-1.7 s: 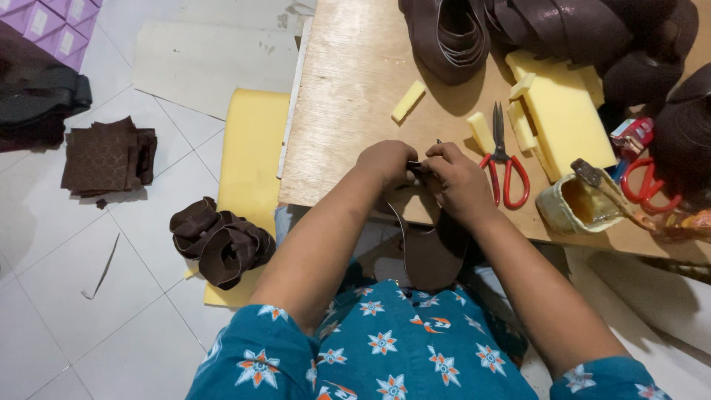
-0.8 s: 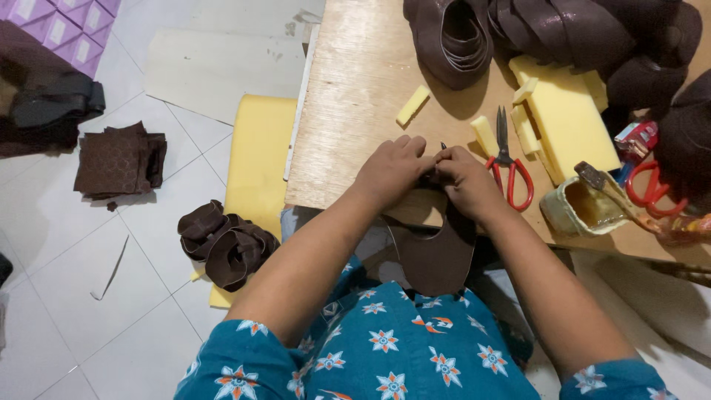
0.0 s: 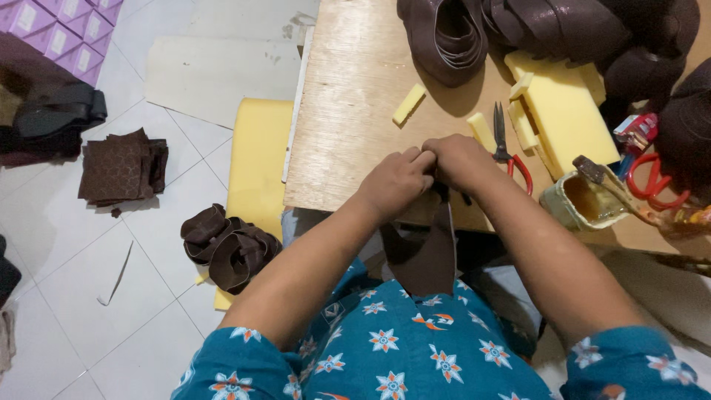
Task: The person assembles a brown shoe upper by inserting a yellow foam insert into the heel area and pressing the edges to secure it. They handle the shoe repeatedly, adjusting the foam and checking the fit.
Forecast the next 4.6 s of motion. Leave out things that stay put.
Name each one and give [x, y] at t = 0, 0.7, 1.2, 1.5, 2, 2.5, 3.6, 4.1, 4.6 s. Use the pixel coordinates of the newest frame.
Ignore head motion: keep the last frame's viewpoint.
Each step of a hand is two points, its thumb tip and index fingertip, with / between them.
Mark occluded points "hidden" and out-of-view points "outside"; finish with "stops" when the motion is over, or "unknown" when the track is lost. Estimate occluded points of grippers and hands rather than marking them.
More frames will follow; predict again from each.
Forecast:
brown leather shoe upper: [424, 240] [420, 234] [417, 230] [416, 229] [413, 223] [421, 230] [428, 225] [424, 224] [422, 230]
left hand: [424, 184]/[425, 183] [408, 175]/[416, 169] [406, 170]/[410, 165] [405, 175]/[415, 166] [408, 175]/[400, 146] [408, 189]/[405, 183] [406, 169]/[394, 176] [403, 166]/[394, 184] [400, 168]/[392, 187]
right hand: [431, 167]/[429, 158] [440, 182]/[435, 172] [429, 182]/[429, 170] [426, 181]/[423, 169] [424, 177]/[428, 171] [420, 195]/[426, 184] [426, 181]/[427, 166] [421, 185]/[421, 178] [416, 191]/[414, 182]

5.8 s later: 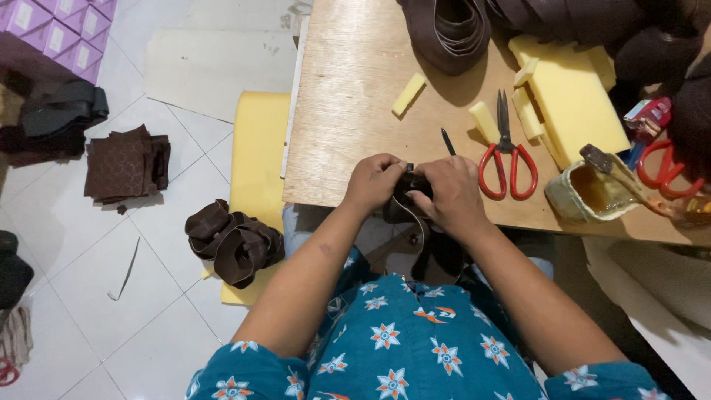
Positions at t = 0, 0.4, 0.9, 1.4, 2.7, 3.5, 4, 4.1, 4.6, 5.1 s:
left hand: [403, 165]/[404, 171] [404, 164]/[402, 168] [401, 194]/[408, 178] [401, 189]/[409, 185] [397, 188]/[402, 189] [394, 190]/[408, 181] [395, 189]/[406, 188] [394, 189]/[408, 187] [397, 180]/[405, 176] [400, 163]/[405, 152]
right hand: [414, 194]/[418, 179] [418, 189]/[418, 180] [417, 194]/[418, 183] [439, 160]/[444, 153] [433, 181]/[435, 174] [447, 200]/[448, 190] [435, 195]/[435, 184] [432, 192]/[431, 180] [434, 183]/[437, 173] [432, 162]/[442, 153]

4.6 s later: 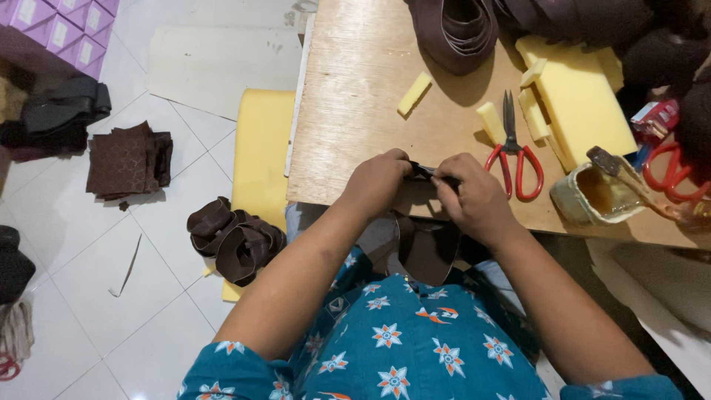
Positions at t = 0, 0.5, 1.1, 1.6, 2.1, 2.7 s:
brown leather shoe upper: [428, 227] [424, 224] [435, 222] [440, 229] [427, 225] [412, 193]
left hand: [401, 179]/[409, 175] [404, 162]/[410, 151] [407, 175]/[403, 165] [408, 180]/[407, 171] [408, 179]/[403, 165] [397, 144]/[396, 129]
right hand: [439, 183]/[441, 174] [437, 162]/[447, 153] [450, 153]/[463, 125] [423, 184]/[424, 164] [420, 184]/[423, 169] [427, 160]/[428, 153]

